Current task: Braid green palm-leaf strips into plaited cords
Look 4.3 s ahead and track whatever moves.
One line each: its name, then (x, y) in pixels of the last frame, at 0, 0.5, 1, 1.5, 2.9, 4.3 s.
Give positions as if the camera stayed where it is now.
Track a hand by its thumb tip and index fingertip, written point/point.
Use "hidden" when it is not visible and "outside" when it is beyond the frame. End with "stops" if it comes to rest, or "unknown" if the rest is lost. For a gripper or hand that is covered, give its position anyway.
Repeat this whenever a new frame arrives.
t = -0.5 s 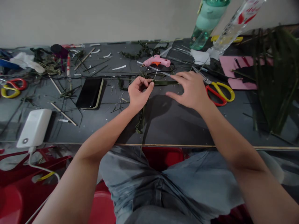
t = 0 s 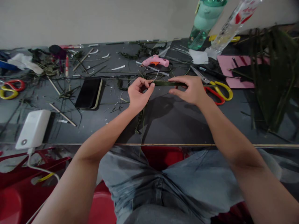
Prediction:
green palm-leaf braid with loose strips: (143, 108) (148, 108) (147, 103) (149, 108) (153, 110) (147, 104)
left hand: (156, 83)/(147, 88) (161, 89)/(158, 85) (153, 81)/(150, 81) (163, 87)/(156, 88) (161, 87)/(154, 91) (150, 76)/(147, 73)
right hand: (168, 87)/(169, 85) (172, 90)/(166, 89) (183, 76)/(175, 72) (172, 81)/(164, 77) (168, 82)/(163, 76) (162, 88)/(161, 93)

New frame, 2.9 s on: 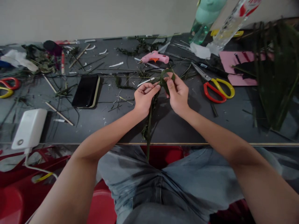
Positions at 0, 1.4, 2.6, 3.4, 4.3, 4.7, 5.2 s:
green palm-leaf braid with loose strips: (152, 108) (146, 102) (149, 111) stops
left hand: (161, 85)/(153, 88) (149, 73)/(146, 70) (161, 91)/(162, 86) (163, 88)/(160, 82) (165, 87)/(163, 84) (163, 86)/(161, 86) (161, 86)/(159, 83)
right hand: (168, 79)/(163, 73) (162, 85)/(161, 91) (160, 92)/(163, 94) (162, 87)/(163, 89) (159, 88)/(163, 76) (157, 89)/(163, 79) (158, 89)/(160, 85)

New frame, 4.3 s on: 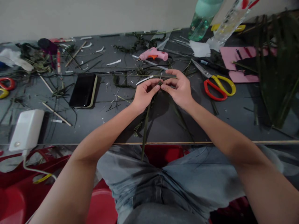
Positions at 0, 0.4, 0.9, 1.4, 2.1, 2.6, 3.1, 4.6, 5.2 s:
green palm-leaf braid with loose strips: (148, 109) (148, 109) (148, 108) (150, 105) (148, 108) (147, 109) (147, 109) (160, 104) (159, 100)
left hand: (164, 85)/(162, 82) (162, 84)/(160, 84) (160, 84)/(157, 81) (162, 86)/(160, 81) (161, 85)/(161, 79) (160, 83)/(160, 78) (158, 87)/(161, 85) (161, 90)/(162, 89) (159, 85)/(158, 85)
right hand: (158, 86)/(162, 74) (156, 88)/(162, 77) (157, 88)/(159, 83) (160, 83)/(161, 84) (158, 87)/(162, 89) (156, 89)/(160, 91) (156, 90)/(160, 92) (162, 81)/(163, 83) (210, 88)/(218, 80)

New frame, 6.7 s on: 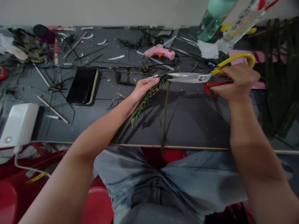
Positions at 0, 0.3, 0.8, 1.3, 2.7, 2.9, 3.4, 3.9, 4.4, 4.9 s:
green palm-leaf braid with loose strips: (147, 99) (146, 99) (146, 101) (148, 103) (155, 97) (154, 99) (158, 102) (155, 102) (149, 102) (150, 100)
large scissors with red and yellow handles: (209, 77) (206, 80) (203, 80) (198, 82) (207, 70) (210, 71) (198, 80) (200, 78) (206, 78) (199, 81)
left hand: (157, 79)/(160, 81) (157, 80)/(161, 82) (160, 80)/(162, 82) (160, 79)/(159, 83) (164, 85)/(162, 80) (163, 85)/(161, 80) (163, 88)/(167, 82) (161, 88)/(166, 84) (162, 89)/(167, 86) (160, 84)/(164, 82)
right hand: (214, 78)/(215, 71) (210, 77)/(213, 72) (205, 78)/(207, 75) (203, 82)/(202, 76) (198, 80)/(207, 77) (203, 81)/(210, 78) (189, 92)/(198, 80) (197, 88)/(202, 75) (205, 79)/(211, 74) (200, 87)/(201, 77)

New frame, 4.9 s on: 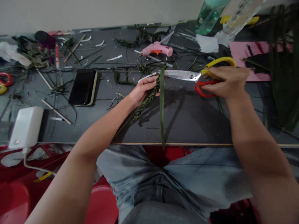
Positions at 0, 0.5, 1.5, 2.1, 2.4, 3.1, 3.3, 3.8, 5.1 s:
green palm-leaf braid with loose strips: (149, 98) (150, 93) (163, 109) (157, 110) (155, 110) (166, 109) (171, 109) (165, 108) (159, 112)
left hand: (159, 82)/(162, 79) (156, 77)/(159, 77) (166, 82)/(168, 82) (163, 85)/(166, 83) (165, 82)/(167, 82) (166, 84)/(171, 80) (169, 88)/(170, 82) (166, 81)/(168, 81) (169, 94)/(169, 88)
right hand: (200, 83)/(201, 72) (201, 84)/(205, 70) (164, 80)/(166, 84) (161, 87)/(165, 92) (167, 82)/(169, 89) (165, 90)/(167, 90) (166, 88)/(171, 91) (177, 80)/(170, 83) (167, 91)/(166, 91)

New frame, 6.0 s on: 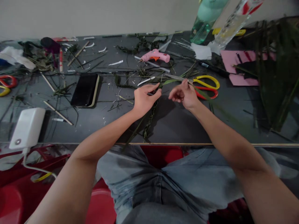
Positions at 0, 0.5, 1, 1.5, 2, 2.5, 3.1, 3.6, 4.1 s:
left hand: (160, 89)/(162, 85) (160, 90)/(162, 85) (160, 90)/(163, 84) (160, 90)/(163, 84) (162, 91)/(164, 84) (161, 91)/(165, 83) (162, 91)/(166, 84) (163, 95)/(167, 85) (156, 82)/(156, 80)
right hand: (181, 78)/(169, 97) (163, 86)/(165, 90) (162, 87)/(164, 88) (163, 89)/(164, 90) (163, 87)/(164, 91) (164, 87)/(165, 90) (164, 87)/(163, 89) (165, 91)/(164, 94) (160, 91)/(164, 97)

